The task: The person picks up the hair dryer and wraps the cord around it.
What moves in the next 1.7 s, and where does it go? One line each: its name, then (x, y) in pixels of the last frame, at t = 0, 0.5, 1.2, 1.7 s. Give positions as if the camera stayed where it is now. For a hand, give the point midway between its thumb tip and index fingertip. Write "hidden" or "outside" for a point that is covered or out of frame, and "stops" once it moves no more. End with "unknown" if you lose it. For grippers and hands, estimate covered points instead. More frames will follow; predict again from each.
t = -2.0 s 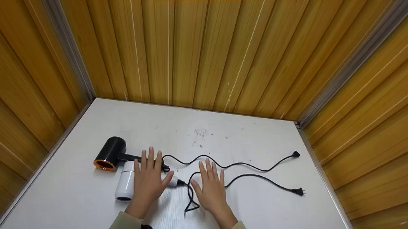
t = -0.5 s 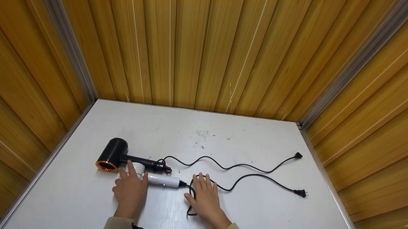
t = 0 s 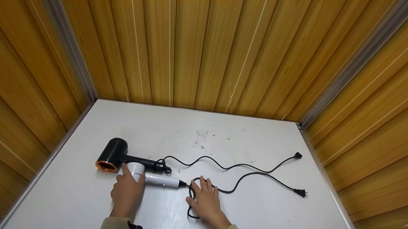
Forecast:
white hair dryer with black cord: (148, 178) (147, 180) (154, 165) (170, 149)
left hand: (135, 171) (135, 174) (139, 161) (154, 146)
right hand: (192, 192) (192, 194) (204, 186) (222, 169)

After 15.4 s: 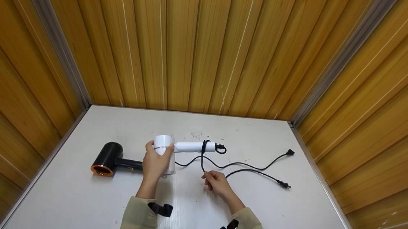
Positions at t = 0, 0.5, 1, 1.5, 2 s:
white hair dryer with black cord: (180, 147) (181, 149) (183, 154) (185, 158) (185, 162)
left hand: (166, 145) (167, 147) (171, 150) (174, 152) (174, 153)
right hand: (207, 178) (210, 173) (214, 167) (220, 159) (222, 154)

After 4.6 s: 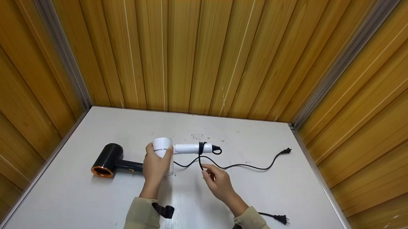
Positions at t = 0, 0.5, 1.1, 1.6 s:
right hand: (205, 171) (205, 178) (212, 177) (222, 165)

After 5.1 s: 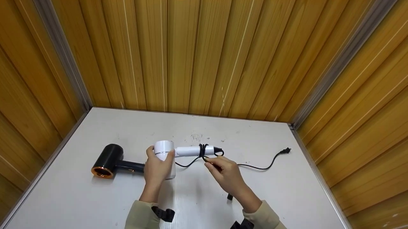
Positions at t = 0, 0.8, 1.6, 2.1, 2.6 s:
white hair dryer with black cord: (180, 152) (178, 148) (180, 148) (183, 150) (188, 157)
left hand: (166, 151) (165, 151) (166, 150) (169, 152) (177, 154)
right hand: (208, 165) (207, 168) (212, 171) (220, 171) (227, 166)

